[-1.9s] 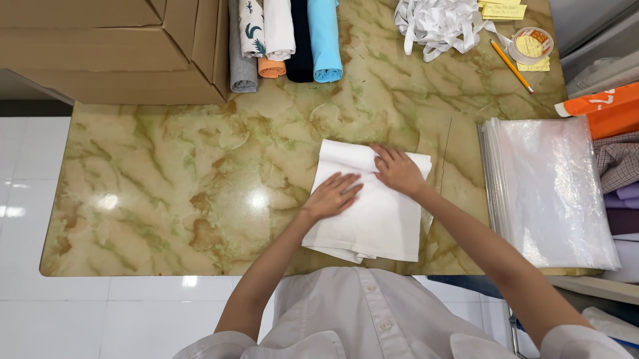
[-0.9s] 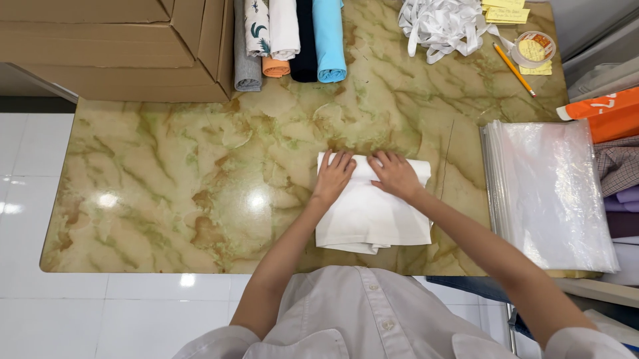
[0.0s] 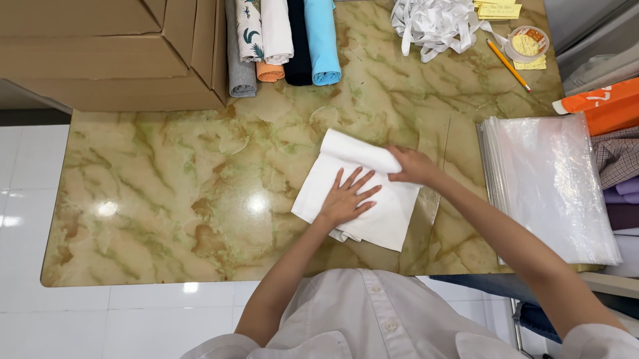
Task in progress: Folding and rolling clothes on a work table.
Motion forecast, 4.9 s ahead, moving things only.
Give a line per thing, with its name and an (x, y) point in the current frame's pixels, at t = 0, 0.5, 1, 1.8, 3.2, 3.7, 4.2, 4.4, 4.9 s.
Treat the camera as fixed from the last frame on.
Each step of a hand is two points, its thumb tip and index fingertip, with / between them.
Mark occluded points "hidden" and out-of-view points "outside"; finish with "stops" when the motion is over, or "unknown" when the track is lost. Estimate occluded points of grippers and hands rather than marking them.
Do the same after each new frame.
left hand: (374, 204)/(381, 188) (332, 181)/(322, 162) (346, 182)/(343, 163) (344, 171)/(353, 150) (339, 178)/(346, 155) (340, 191)/(349, 163) (342, 199)/(350, 175) (346, 201)/(355, 177) (338, 196)/(334, 174)
right hand: (390, 178)/(386, 151) (387, 183)/(383, 153) (384, 181)/(384, 149) (381, 183)/(379, 154) (381, 191)/(371, 160) (376, 202)/(368, 170) (371, 207)/(362, 176) (375, 211)/(367, 181) (381, 181)/(379, 151)

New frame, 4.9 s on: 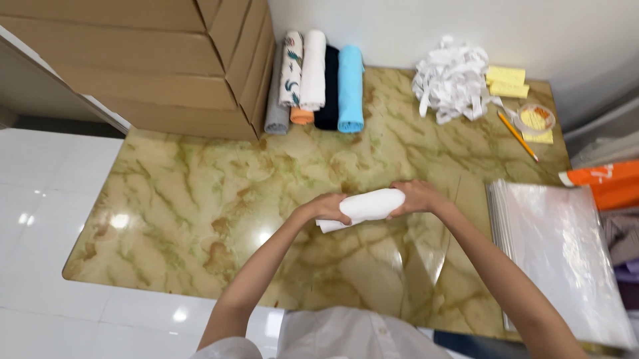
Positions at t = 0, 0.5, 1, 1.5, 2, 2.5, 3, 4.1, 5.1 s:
white T-shirt: (365, 207) (361, 64) (350, 37) (350, 26) (366, 112) stops
left hand: (350, 227)/(347, 208) (356, 117)/(345, 111) (362, 65)/(345, 79) (352, 94)/(339, 71) (366, 122)/(361, 118) (463, 171)/(467, 170) outside outside outside
right hand: (390, 219)/(390, 192) (389, 152)/(404, 134) (395, 152)/(401, 136) (396, 153)/(402, 136) (421, 133)/(423, 132) (581, 236)/(577, 225) outside outside outside

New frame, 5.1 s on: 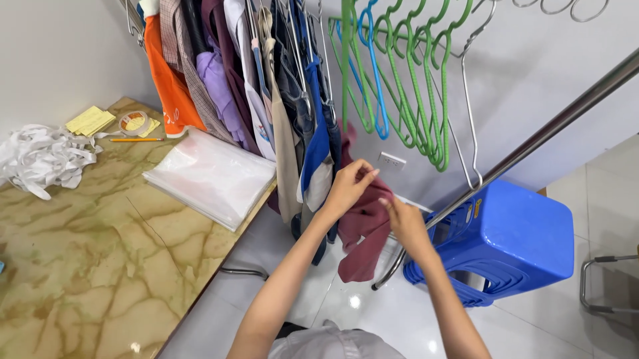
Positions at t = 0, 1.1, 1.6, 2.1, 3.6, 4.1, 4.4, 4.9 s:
pink T-shirt: (363, 219) (371, 237) (334, 241) (337, 253) (375, 253) (350, 244) (357, 242) (346, 233)
left hand: (377, 173)/(374, 176) (347, 193)/(339, 190) (349, 203)/(345, 185) (330, 198)/(326, 181) (289, 256)/(280, 251) (271, 206)/(261, 197) (290, 235)/(281, 235) (265, 194)/(258, 193)
right hand: (381, 201)/(381, 206) (403, 209)/(396, 214) (346, 217)/(352, 200) (356, 214)/(359, 206) (422, 211)/(429, 218) (414, 207)/(417, 213) (424, 193)/(431, 200) (421, 191)/(434, 196)

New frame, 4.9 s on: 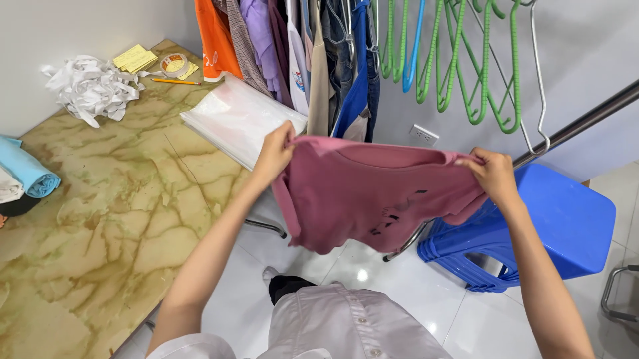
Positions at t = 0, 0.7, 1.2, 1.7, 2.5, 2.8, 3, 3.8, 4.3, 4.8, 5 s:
pink T-shirt: (371, 192) (377, 191) (376, 218) (373, 206) (341, 200) (301, 197) (279, 208) (133, 256) (114, 261) (117, 242) (101, 240)
left hand: (298, 144)/(291, 142) (340, 154)/(339, 163) (388, 173)/(381, 165) (348, 170)/(313, 153) (308, 157)/(314, 149) (255, 173)/(259, 165) (197, 193)/(202, 185) (42, 273)/(44, 261) (11, 258)/(16, 251) (19, 237)/(20, 229) (24, 232)/(17, 232)
right hand: (456, 160)/(469, 168) (421, 156)/(415, 168) (392, 170)/(381, 192) (394, 178)/(380, 167) (389, 177)/(383, 161) (359, 166)/(355, 160) (320, 165)/(322, 164) (152, 184)/(147, 182) (110, 185)/(107, 182) (106, 171)/(101, 173) (69, 191)/(80, 176)

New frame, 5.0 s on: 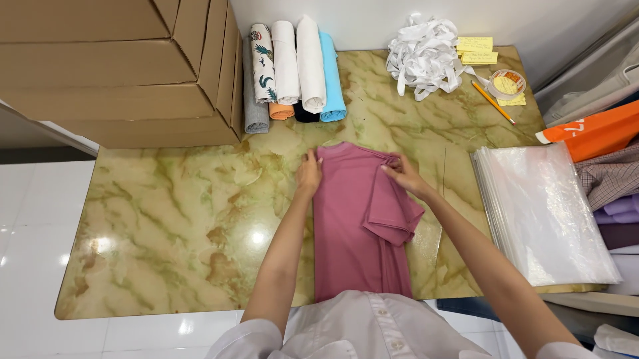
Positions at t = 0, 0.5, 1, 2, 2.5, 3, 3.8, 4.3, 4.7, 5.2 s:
pink T-shirt: (359, 219) (355, 218) (352, 219) (360, 216) (362, 218) (362, 220) (365, 232) stops
left hand: (320, 160)/(315, 153) (377, 196)/(363, 190) (360, 189)/(357, 190) (346, 182)/(335, 176) (344, 180)/(319, 181) (344, 183)/(328, 180) (329, 170)/(328, 171) (356, 199)/(339, 194) (361, 194)/(355, 192) (360, 196)/(354, 194)
right hand: (381, 167)/(390, 154) (389, 195)/(402, 190) (388, 191)/(395, 187) (382, 194)/(395, 179) (381, 192)/(387, 175) (380, 191)/(389, 171) (357, 206)/(350, 197) (363, 202)/(366, 191) (371, 197)/(373, 175) (384, 188)/(402, 173)

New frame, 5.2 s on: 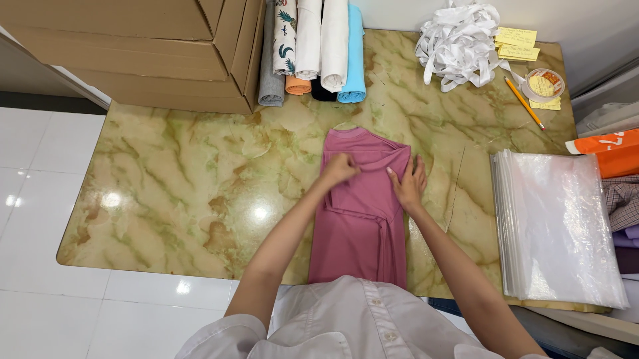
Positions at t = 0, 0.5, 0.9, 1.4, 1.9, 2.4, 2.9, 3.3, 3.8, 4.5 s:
left hand: (362, 173)/(356, 171) (343, 160)/(330, 166) (340, 155)/(339, 160) (342, 192)/(338, 195) (342, 163)/(325, 158) (343, 159)/(338, 158) (345, 146)/(337, 137) (370, 175)/(362, 158) (326, 145)/(316, 133) (326, 156)/(332, 158)
right hand: (387, 167)/(409, 153) (390, 165)/(411, 153) (390, 165)/(410, 154) (393, 165)/(415, 150) (391, 167)/(414, 149) (404, 151)/(411, 149) (411, 145)/(419, 142) (375, 172)/(386, 154) (405, 161)/(419, 152) (409, 182)/(408, 168)

